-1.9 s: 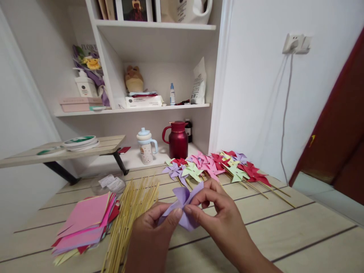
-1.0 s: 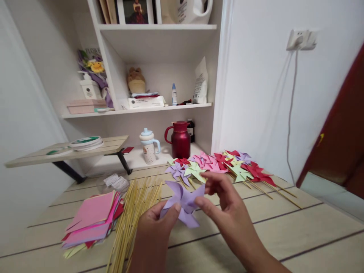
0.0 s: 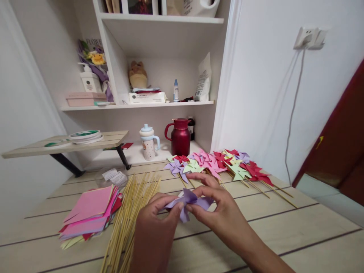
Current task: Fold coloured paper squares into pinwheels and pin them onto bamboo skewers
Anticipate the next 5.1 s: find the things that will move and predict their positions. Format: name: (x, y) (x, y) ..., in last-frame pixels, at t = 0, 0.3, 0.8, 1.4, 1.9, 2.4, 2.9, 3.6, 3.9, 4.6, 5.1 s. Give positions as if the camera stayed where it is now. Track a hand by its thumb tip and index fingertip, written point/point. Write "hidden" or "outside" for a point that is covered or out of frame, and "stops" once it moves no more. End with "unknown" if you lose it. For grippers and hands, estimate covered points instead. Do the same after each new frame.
purple paper pinwheel: (185, 202) (187, 203) (186, 195) (185, 195) (185, 198) (177, 197) (157, 192) (152, 185) (157, 187) (161, 191) (161, 192)
small box of pins: (185, 209) (185, 209) (185, 209) (185, 209) (185, 209) (185, 209) (185, 209) (184, 202) (185, 201) (181, 201) (179, 201)
left hand: (182, 202)/(183, 201) (183, 203)/(185, 204) (169, 188)/(153, 172) (185, 200)/(179, 196) (186, 200)/(180, 204) (176, 196)/(174, 200) (159, 193)/(158, 194) (153, 188)/(155, 183) (157, 189)/(162, 185) (160, 193)/(161, 188) (162, 193)/(162, 189)
right hand: (188, 205)/(188, 206) (190, 205)/(195, 210) (189, 198)/(191, 199) (188, 200)/(189, 199) (186, 203)/(189, 204) (193, 187)/(188, 181) (211, 171)/(204, 172) (196, 193)/(192, 193) (200, 202)/(187, 199) (192, 205)/(189, 198) (190, 207)/(187, 199)

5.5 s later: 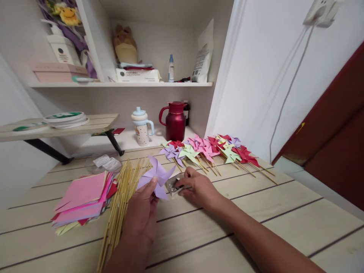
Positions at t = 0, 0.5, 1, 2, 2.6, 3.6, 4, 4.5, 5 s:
purple paper pinwheel: (156, 177) (157, 180) (157, 177) (161, 177) (163, 178) (162, 177) (167, 180) (164, 178) (162, 177)
left hand: (158, 179)/(159, 175) (160, 180)/(161, 178) (158, 180)/(160, 176) (161, 180)/(163, 176) (163, 179)/(164, 175) (164, 178)/(166, 176) (167, 181)/(170, 179) (163, 181)/(165, 178) (162, 180)/(163, 178)
right hand: (182, 192)/(176, 187) (184, 180)/(182, 179) (180, 180)/(178, 182) (185, 175)/(183, 180) (182, 181)/(179, 183) (182, 201)/(179, 207) (185, 200)/(180, 203) (184, 197)/(179, 201) (183, 209)/(181, 204)

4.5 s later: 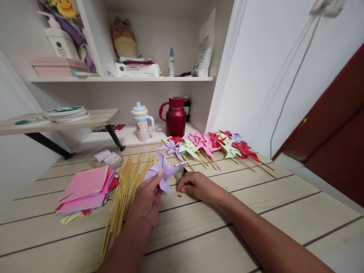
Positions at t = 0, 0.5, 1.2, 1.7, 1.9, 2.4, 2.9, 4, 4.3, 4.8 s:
purple paper pinwheel: (163, 171) (161, 170) (163, 172) (164, 173) (164, 173) (164, 173) (164, 174) (170, 172) (172, 173) (175, 173)
left hand: (163, 174)/(165, 171) (161, 172)/(163, 171) (166, 173)/(166, 175) (167, 174)/(167, 175) (167, 174)/(167, 176) (168, 174)/(167, 176) (166, 172)/(168, 175) (168, 173)/(170, 175) (171, 174)/(171, 174) (172, 175)/(171, 174)
right hand: (183, 190)/(178, 193) (182, 201)/(180, 196) (181, 201)/(179, 197) (183, 198)/(180, 198) (183, 198)/(180, 197) (184, 197)/(182, 197) (182, 190)/(180, 193) (177, 181)/(178, 182) (174, 182)/(176, 187) (178, 179)/(180, 182)

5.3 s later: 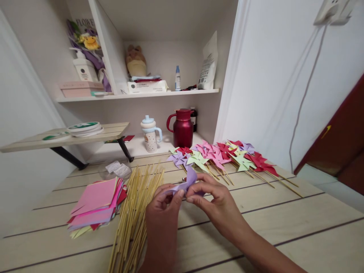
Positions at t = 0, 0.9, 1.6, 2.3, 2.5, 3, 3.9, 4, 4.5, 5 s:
purple paper pinwheel: (185, 187) (186, 188) (186, 189) (187, 191) (188, 190) (190, 191) (190, 189) (189, 189) (190, 194) (194, 204)
left hand: (184, 190)/(183, 189) (184, 192)/(185, 191) (188, 192)/(185, 194) (184, 192)/(181, 187) (184, 192)/(180, 188) (183, 194)/(181, 196) (185, 190)/(183, 189) (184, 190)/(183, 191) (185, 194)/(185, 192) (180, 205)/(189, 201)
right hand: (187, 195)/(187, 199) (187, 194)/(189, 198) (189, 192)/(199, 170) (189, 193)/(191, 192) (189, 192)/(191, 191) (190, 193)/(196, 197) (191, 193)/(196, 194) (191, 193)/(194, 192) (195, 195)/(197, 199) (207, 202)/(201, 204)

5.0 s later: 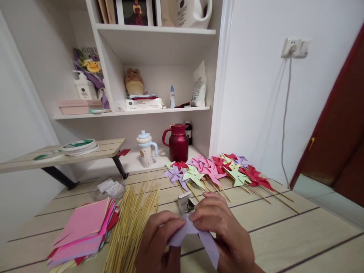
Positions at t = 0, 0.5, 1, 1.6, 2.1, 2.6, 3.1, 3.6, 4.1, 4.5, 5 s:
purple paper pinwheel: (189, 229) (189, 232) (193, 219) (197, 232) (200, 243) (198, 241) (195, 228) (195, 234) (199, 239) (198, 237) (188, 211)
left hand: (175, 230)/(184, 225) (171, 233)/(185, 230) (184, 222)/(183, 219) (179, 229)/(186, 228) (182, 236)/(191, 234) (180, 240)/(189, 234) (182, 223)/(186, 224) (176, 232)/(186, 230) (181, 235)/(190, 234) (176, 231)/(187, 230) (180, 216)/(181, 216)
right hand: (202, 226)/(196, 229) (199, 228)/(193, 231) (197, 218)/(197, 223) (199, 226)/(198, 223) (206, 234)/(197, 238) (201, 225)/(196, 235) (196, 219)/(193, 224) (195, 220)/(197, 229) (198, 224)/(196, 234) (197, 221)/(193, 231) (185, 216)/(188, 203)

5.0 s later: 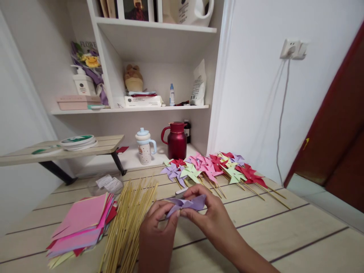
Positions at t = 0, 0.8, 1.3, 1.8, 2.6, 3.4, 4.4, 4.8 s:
purple paper pinwheel: (185, 205) (192, 228) (191, 215) (207, 185) (200, 190) (200, 194) (195, 200) (194, 200)
left hand: (177, 209)/(178, 209) (169, 231)/(182, 223) (174, 216)/(181, 210) (94, 206)/(94, 199) (113, 254)/(113, 258) (113, 238)/(114, 246) (111, 244)/(119, 241) (107, 244)/(116, 236)
right hand: (182, 209)/(185, 197) (191, 216)/(191, 222) (189, 208)/(190, 213) (198, 189)/(202, 191) (192, 195)/(197, 195) (192, 198)/(196, 194) (189, 206)/(192, 199) (188, 207)/(192, 200)

